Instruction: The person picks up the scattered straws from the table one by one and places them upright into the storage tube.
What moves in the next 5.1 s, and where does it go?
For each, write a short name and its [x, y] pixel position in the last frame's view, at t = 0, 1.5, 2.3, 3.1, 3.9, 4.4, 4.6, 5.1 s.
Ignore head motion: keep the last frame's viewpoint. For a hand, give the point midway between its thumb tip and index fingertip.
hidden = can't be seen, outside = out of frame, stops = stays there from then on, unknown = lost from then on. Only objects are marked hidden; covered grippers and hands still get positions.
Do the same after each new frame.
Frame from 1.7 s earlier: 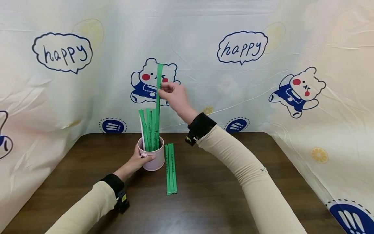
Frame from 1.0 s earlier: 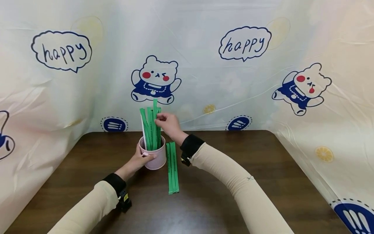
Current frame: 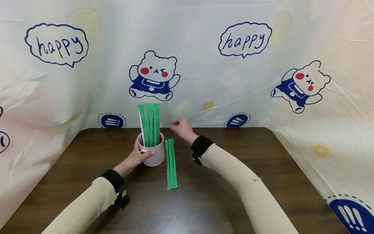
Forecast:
green wrapped straw: [174, 163] [186, 157] [197, 115] [177, 92] [153, 127] hidden hidden hidden
right hand: [165, 126] [175, 145] [194, 102] [173, 78] [148, 116] [157, 120] [165, 135] [165, 152]

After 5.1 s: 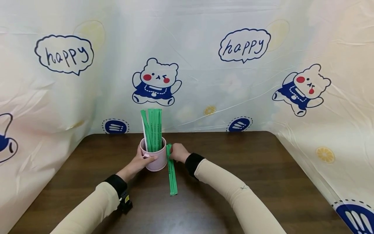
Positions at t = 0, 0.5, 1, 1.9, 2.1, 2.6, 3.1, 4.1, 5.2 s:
green wrapped straw: [174, 169] [184, 166] [196, 154] [199, 111] [192, 103] [164, 112] [163, 129] [162, 133] [162, 133]
green wrapped straw: [170, 170] [170, 170] [170, 170] [170, 170] [170, 170] [170, 170] [170, 170] [170, 170] [190, 161]
right hand: [168, 156] [173, 155] [188, 140] [196, 100] [188, 92] [159, 100] [158, 120] [165, 154] [179, 150]

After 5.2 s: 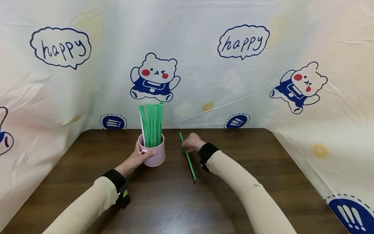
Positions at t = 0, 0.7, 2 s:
green wrapped straw: [188, 157] [193, 123] [160, 128]
right hand: [177, 147] [188, 110] [156, 120]

